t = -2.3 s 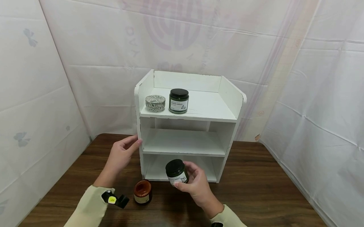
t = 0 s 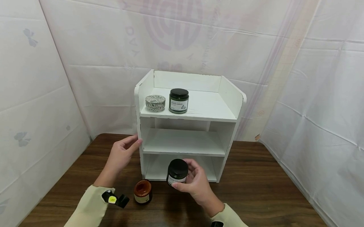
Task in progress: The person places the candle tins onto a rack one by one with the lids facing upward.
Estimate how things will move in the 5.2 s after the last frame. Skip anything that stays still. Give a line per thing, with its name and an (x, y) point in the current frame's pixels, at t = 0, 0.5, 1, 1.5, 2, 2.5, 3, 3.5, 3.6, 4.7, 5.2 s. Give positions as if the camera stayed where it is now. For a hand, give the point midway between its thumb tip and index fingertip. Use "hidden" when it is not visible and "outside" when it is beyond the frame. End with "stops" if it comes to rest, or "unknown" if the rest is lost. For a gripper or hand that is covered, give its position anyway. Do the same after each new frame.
green glass candle jar with black lid: (177, 172) (178, 174) (180, 172) (181, 169) (182, 167) (186, 163) (190, 159) (193, 154) (193, 154) (197, 142) (199, 137)
right hand: (171, 174) (172, 175) (174, 174) (176, 171) (177, 168) (180, 164) (184, 160) (187, 155) (188, 154) (193, 142) (194, 137)

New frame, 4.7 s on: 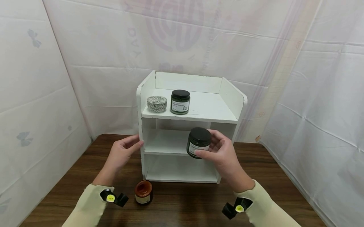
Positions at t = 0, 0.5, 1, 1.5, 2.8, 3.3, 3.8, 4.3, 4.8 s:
green glass candle jar with black lid: (198, 143) (200, 138) (203, 131) (205, 125) (205, 108) (203, 104) stops
right hand: (194, 142) (196, 138) (198, 131) (200, 125) (199, 107) (199, 104) stops

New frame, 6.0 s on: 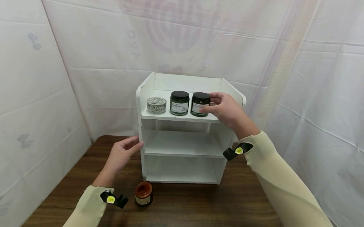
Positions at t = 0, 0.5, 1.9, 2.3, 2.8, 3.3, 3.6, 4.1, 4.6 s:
right hand: (200, 102) (208, 107) (182, 165) (168, 177) (157, 186) (147, 187) (140, 188) (136, 191) (135, 192)

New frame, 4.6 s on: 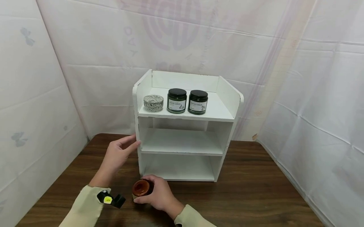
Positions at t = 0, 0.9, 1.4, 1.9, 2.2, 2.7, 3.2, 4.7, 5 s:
right hand: (132, 190) (132, 192) (132, 192) (132, 192) (132, 192) (132, 192) (132, 192) (139, 187) (141, 187)

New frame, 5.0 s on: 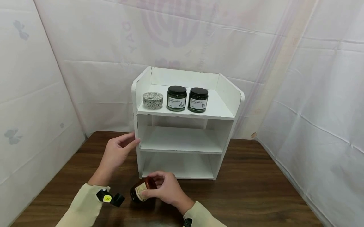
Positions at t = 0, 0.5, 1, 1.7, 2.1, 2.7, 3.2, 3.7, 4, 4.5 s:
amber glass candle jar with black lid: (143, 190) (147, 186) (150, 182) (153, 180) (155, 177) (157, 174) (159, 175) (160, 176) (159, 176) (163, 174)
right hand: (139, 186) (145, 184) (148, 181) (149, 179) (151, 177) (151, 174) (153, 174) (152, 175) (151, 175) (155, 174)

